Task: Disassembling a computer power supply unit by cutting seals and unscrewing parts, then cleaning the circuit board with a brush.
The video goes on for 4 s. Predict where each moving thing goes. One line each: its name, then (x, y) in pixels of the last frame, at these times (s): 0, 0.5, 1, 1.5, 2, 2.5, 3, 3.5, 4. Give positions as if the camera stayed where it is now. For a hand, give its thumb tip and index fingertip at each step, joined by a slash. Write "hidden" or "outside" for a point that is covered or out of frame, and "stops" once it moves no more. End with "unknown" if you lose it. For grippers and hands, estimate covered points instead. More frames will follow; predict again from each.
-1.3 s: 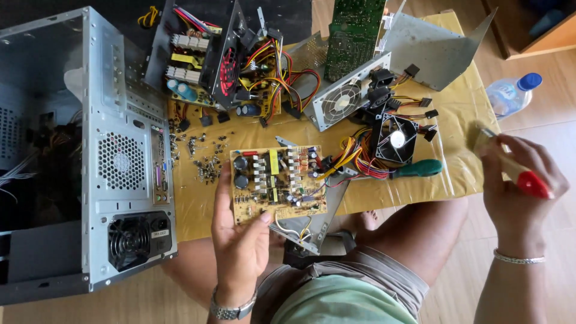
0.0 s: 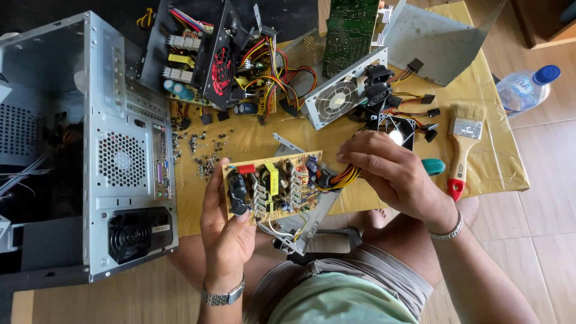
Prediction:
tan power supply circuit board with wires: (275, 186) (274, 201) (273, 190) (282, 183) (277, 190) (297, 186) (295, 184) (300, 190) (300, 186)
grey metal power supply base tray: (306, 216) (306, 216) (306, 216) (306, 216) (271, 202) (281, 191) (290, 184) (299, 184) (276, 185)
left hand: (246, 212)/(222, 163) (240, 205)/(227, 168) (245, 185)/(234, 147) (244, 168)/(243, 143) (245, 180)/(240, 156) (268, 206)/(254, 179) (268, 207)/(255, 176) (271, 212)/(258, 178) (274, 209)/(262, 178)
right hand: (360, 168)/(340, 157) (344, 154)/(326, 133) (335, 164)/(318, 148) (353, 189)/(350, 180) (311, 247)/(302, 239) (361, 220)/(354, 213) (360, 223)/(356, 205) (385, 179)/(376, 173) (348, 146)/(327, 122)

